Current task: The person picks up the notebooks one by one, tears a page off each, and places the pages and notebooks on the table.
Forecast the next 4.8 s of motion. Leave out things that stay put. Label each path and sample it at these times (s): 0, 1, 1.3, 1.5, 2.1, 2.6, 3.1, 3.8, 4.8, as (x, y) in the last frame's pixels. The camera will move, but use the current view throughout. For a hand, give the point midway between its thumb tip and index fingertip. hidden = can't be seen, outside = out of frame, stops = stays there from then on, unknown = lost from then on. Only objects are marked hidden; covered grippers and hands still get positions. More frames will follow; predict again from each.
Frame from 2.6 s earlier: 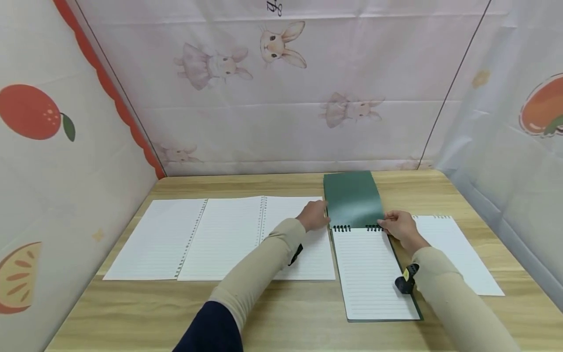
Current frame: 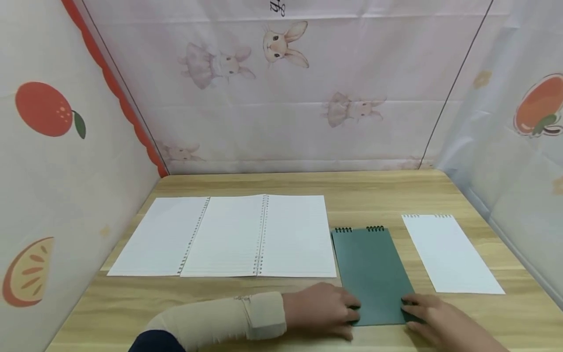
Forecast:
green spiral notepad: (371, 276) (370, 226) stops
spiral notebook with light blue cover: (261, 235) (261, 235) (261, 235) (261, 235) (261, 235) (260, 234) (262, 232) (262, 227) (300, 235)
left hand: (351, 330) (346, 268) (307, 261) (266, 255) (191, 270) (190, 266) (194, 241) (212, 223) (303, 261)
right hand: (399, 320) (379, 270) (365, 264) (338, 269) (305, 275) (298, 282) (301, 281) (299, 277) (342, 254)

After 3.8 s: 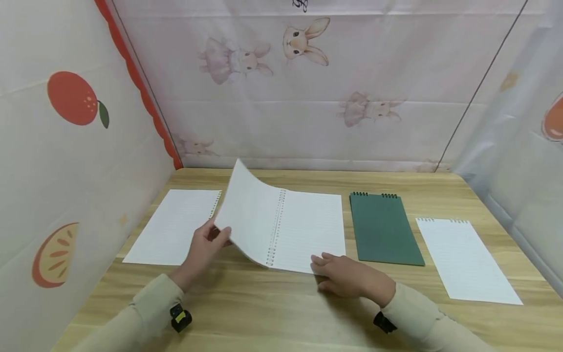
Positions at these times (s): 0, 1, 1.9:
spiral notebook with light blue cover: (277, 225) (314, 235) hidden
left hand: (228, 219) (316, 260) unknown
right hand: (311, 276) (356, 256) unknown

